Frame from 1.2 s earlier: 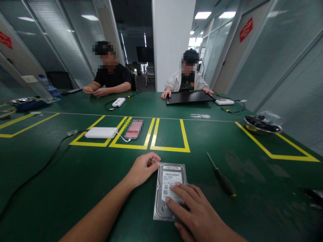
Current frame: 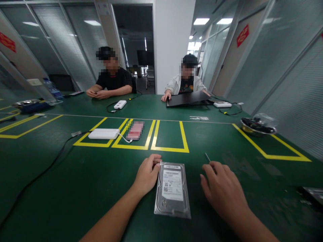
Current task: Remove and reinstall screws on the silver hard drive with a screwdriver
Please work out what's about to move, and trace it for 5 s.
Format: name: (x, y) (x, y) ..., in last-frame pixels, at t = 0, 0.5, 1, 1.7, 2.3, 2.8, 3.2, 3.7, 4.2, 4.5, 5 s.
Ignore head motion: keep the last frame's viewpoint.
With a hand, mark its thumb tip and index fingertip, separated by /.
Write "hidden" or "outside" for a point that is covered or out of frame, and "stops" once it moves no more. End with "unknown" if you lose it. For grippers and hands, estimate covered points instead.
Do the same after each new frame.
black and yellow screwdriver: (211, 163) (217, 174) (218, 160) (192, 135) (172, 139) (166, 143) (166, 143) (167, 143) (165, 143) (163, 143) (162, 143)
left hand: (159, 163)/(161, 158) (172, 178)/(162, 154) stops
right hand: (205, 176)/(204, 171) (221, 180)/(218, 171) (220, 164)/(220, 159) (192, 130)/(192, 127) (170, 138)/(175, 131) (166, 143)/(168, 137) (165, 143)/(168, 137) (165, 143)/(169, 137) (164, 144)/(168, 135) (163, 144)/(164, 136) (162, 141)/(160, 136)

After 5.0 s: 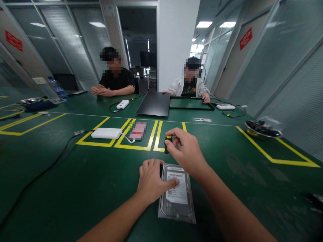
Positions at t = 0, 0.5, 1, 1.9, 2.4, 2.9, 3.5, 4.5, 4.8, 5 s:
left hand: (177, 180)/(164, 165) (169, 169)/(164, 165) (166, 168)/(164, 164) stops

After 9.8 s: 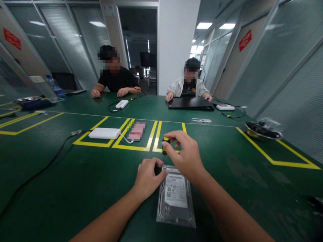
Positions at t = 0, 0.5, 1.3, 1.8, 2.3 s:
black and yellow screwdriver: (165, 147) (165, 147) (165, 146) (169, 145) (197, 168)
right hand: (166, 143)/(164, 138) (165, 143)/(164, 138) (164, 146)/(163, 137) (167, 148)/(167, 135) (202, 183)/(199, 164)

